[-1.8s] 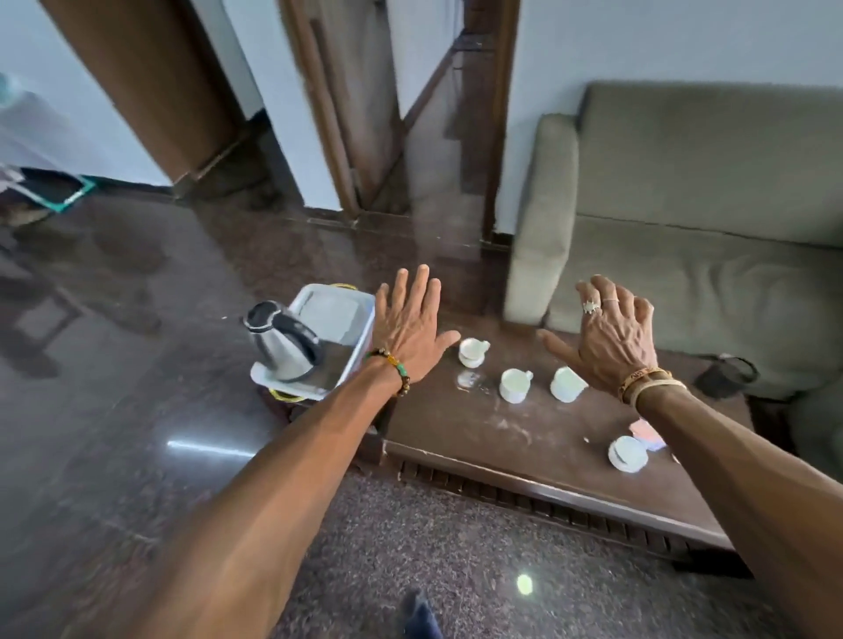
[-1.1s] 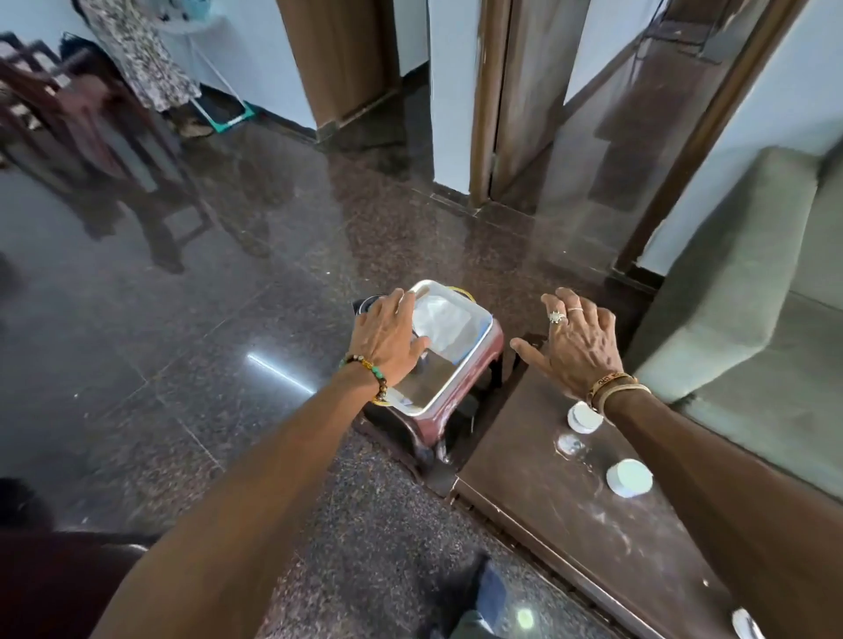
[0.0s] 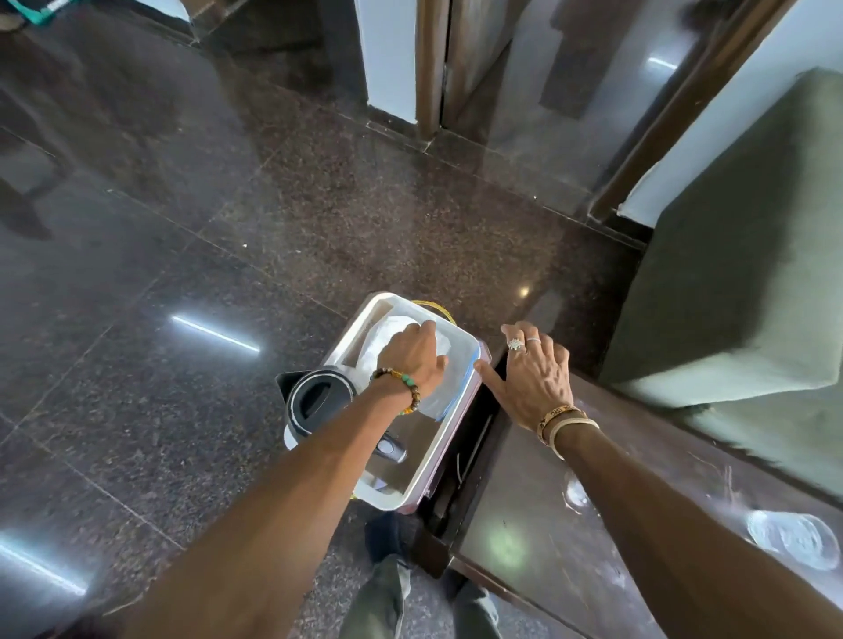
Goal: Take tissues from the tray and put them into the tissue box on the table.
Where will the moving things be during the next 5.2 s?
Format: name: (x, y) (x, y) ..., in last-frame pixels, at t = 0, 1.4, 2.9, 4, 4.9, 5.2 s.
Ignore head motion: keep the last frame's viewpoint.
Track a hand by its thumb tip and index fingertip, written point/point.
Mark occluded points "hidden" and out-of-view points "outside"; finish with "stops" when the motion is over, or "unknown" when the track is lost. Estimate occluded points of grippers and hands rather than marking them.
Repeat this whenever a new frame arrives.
clear zip bag with blue seal: (441, 369) (406, 351) (456, 330) (570, 303) (550, 310) (550, 316)
stack of white tissues: (395, 340) (397, 352) (454, 328) (548, 288) (515, 304) (509, 310)
left hand: (444, 355)/(428, 334) (465, 368)/(446, 363) (445, 327)/(443, 324) (548, 299)/(542, 301) (474, 290)/(473, 292) (476, 284)/(474, 283)
right hand: (479, 362)/(507, 332) (459, 347)/(460, 342) (467, 338)/(485, 324) (569, 317)/(563, 341) (670, 272)/(602, 289) (611, 317)/(584, 295)

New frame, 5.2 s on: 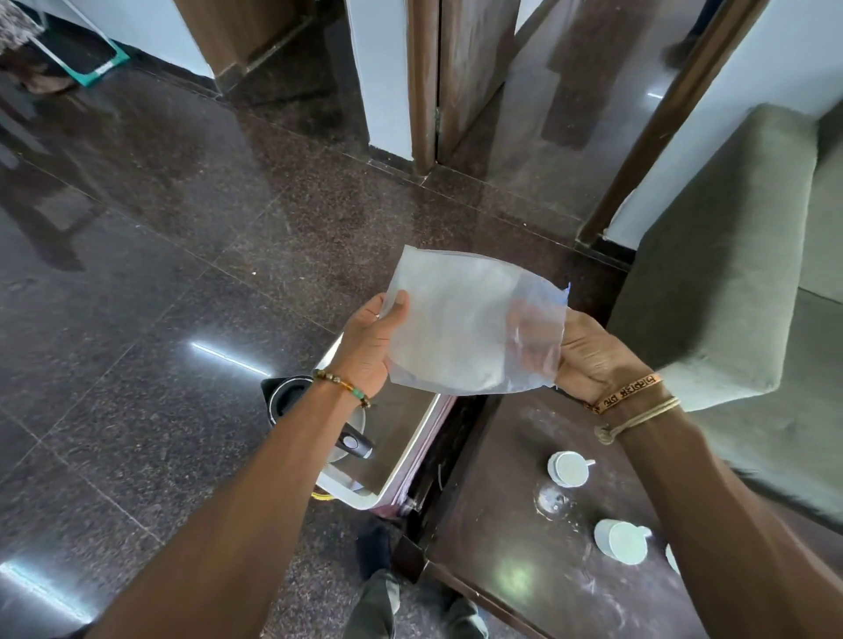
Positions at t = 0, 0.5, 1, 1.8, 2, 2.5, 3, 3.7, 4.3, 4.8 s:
clear zip bag with blue seal: (474, 323) (477, 329) (490, 339) (461, 305) (460, 308) (417, 326) (374, 364) (398, 364) stops
stack of white tissues: (452, 320) (462, 327) (472, 335) (657, 338) (584, 325) (489, 323) (426, 353) (442, 353) (435, 357) (463, 312)
left hand: (410, 296)/(417, 297) (426, 304)/(439, 304) (418, 295)/(439, 301) (391, 274)/(408, 273) (401, 275)/(415, 277) (391, 286)/(388, 296) (358, 328)/(354, 331) (349, 335)/(340, 320) (355, 346)/(356, 343) (444, 316)/(444, 314)
right hand: (510, 320)/(496, 304) (494, 344)/(486, 324) (491, 336)/(482, 329) (623, 352)/(587, 328) (567, 338)/(534, 327) (478, 336)/(471, 327) (417, 360)/(415, 360) (432, 361)/(436, 358) (426, 363)/(432, 365) (454, 317)/(463, 315)

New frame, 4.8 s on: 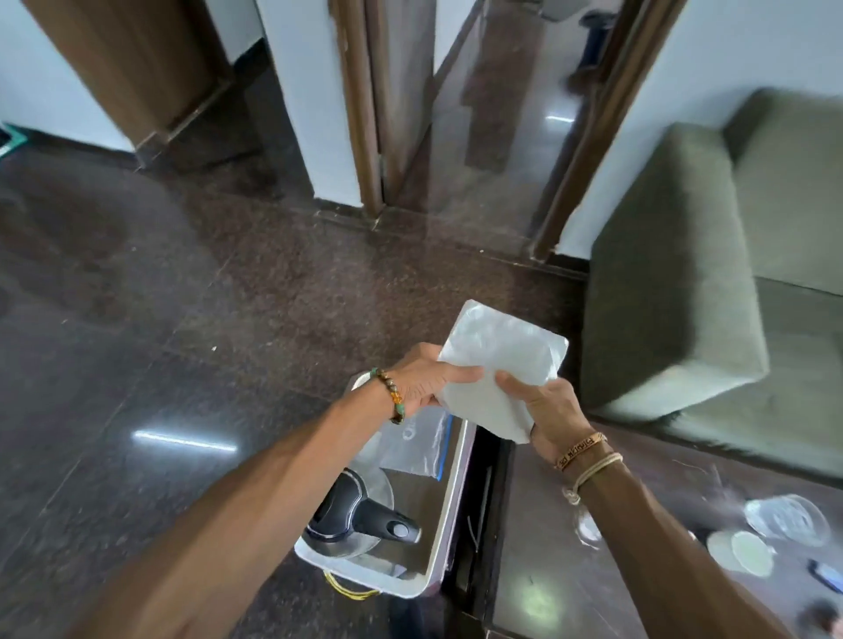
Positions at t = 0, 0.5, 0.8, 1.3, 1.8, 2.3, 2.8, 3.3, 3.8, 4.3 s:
stack of white tissues: (501, 366) (829, 522) outside hidden hidden outside outside outside outside outside
left hand: (486, 377)/(478, 371) (758, 493)/(736, 460) outside unknown
right hand: (495, 375)/(496, 369) outside outside unknown

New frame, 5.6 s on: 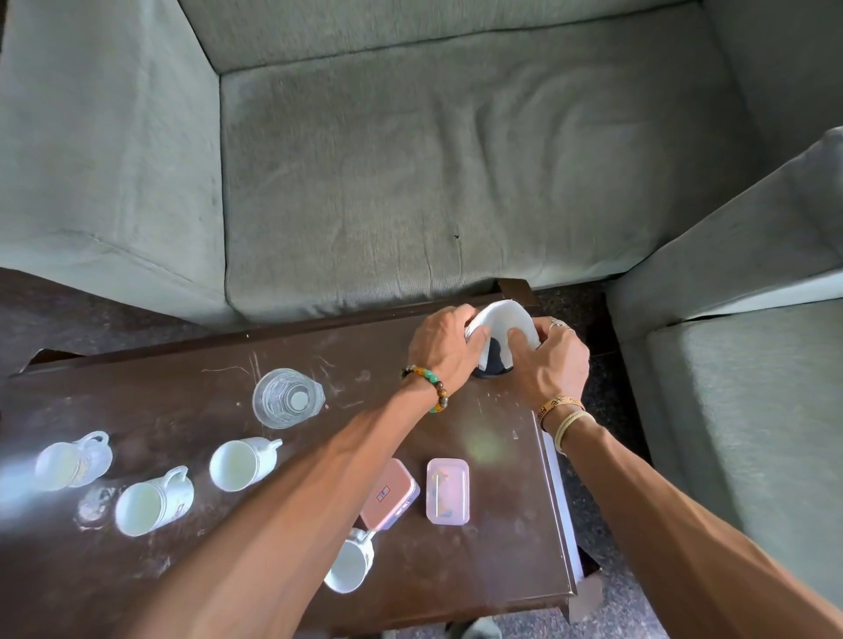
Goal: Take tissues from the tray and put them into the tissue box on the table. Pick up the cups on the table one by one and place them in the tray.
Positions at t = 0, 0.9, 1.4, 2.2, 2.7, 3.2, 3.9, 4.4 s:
stack of white tissues: (502, 325) (500, 344) stops
left hand: (483, 321)/(475, 321) (461, 356)/(447, 320) (332, 432)/(310, 359) unknown
right hand: (518, 330)/(516, 334) (510, 358)/(554, 333) (511, 389)/(606, 306) unknown

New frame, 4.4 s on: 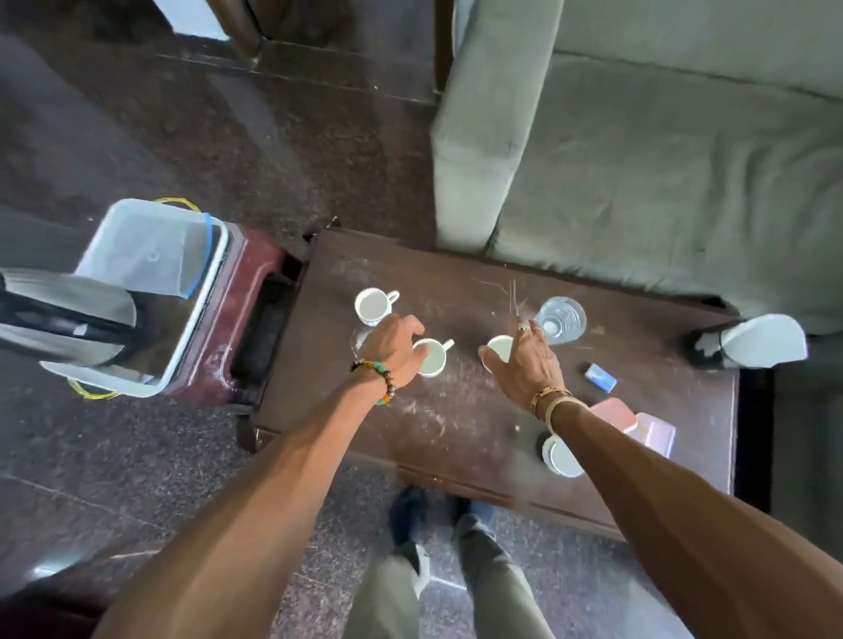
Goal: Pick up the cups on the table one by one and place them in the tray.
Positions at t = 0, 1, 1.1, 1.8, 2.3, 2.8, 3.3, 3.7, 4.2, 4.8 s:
white cup: (374, 306) (376, 308) (379, 309) (252, 228) (117, 242) (74, 217) (61, 201) (108, 223) (119, 231) (119, 231)
left hand: (427, 342)/(420, 329) (365, 325)/(357, 284) (368, 326)/(367, 289) (249, 254)/(240, 207) (120, 276)/(117, 225) (46, 240)/(66, 203) (17, 219)/(48, 208) (70, 243)/(69, 235) (13, 221)/(19, 212) (72, 150)/(96, 137)
right hand: (482, 348)/(511, 327) (368, 326)/(398, 287) (369, 325)/(396, 287) (252, 250)/(268, 214) (115, 263)/(100, 240) (49, 233)/(63, 210) (58, 214)/(49, 188) (102, 239)/(106, 221) (86, 224)/(105, 198) (116, 183)/(153, 153)

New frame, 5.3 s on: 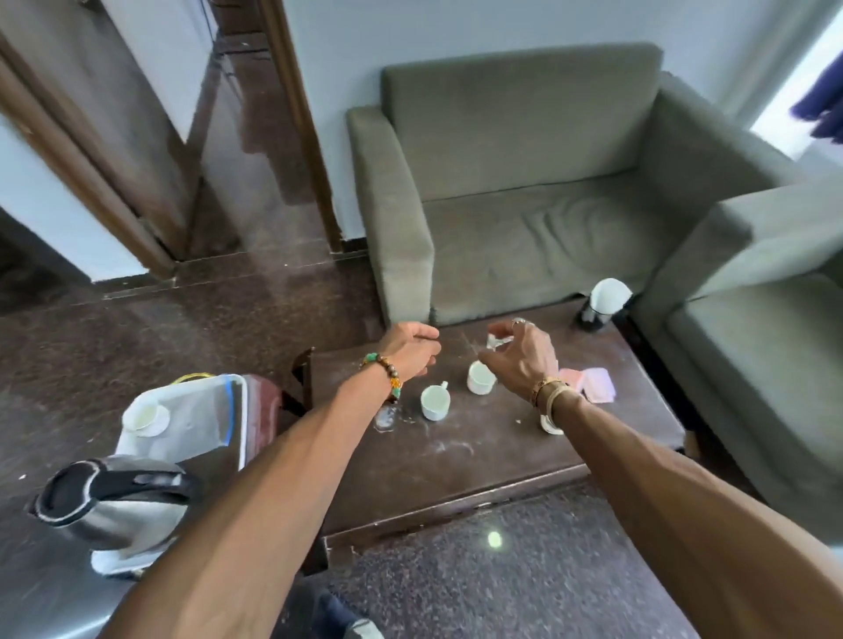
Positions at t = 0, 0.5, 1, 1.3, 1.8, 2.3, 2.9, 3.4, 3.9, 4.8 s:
white cup: (549, 423) (549, 423) (549, 423) (549, 423) (549, 423) (556, 425) (517, 364) (378, 418) (209, 452) (156, 392)
left hand: (439, 347)/(439, 336) (575, 379)/(572, 369) (610, 351)/(608, 347) (588, 373)/(589, 368) (553, 401)/(546, 398) (552, 407)/(549, 406) (515, 355)/(512, 346) (367, 424)/(366, 404) (178, 468)/(177, 451) (125, 397)/(128, 396)
right hand: (481, 350)/(487, 338) (632, 384)/(635, 376) (667, 365)/(671, 352) (633, 382)/(633, 372) (588, 414)/(590, 409) (575, 404)/(565, 417) (544, 342)/(528, 356) (393, 404)/(377, 407) (194, 452)/(186, 454) (128, 383)/(133, 391)

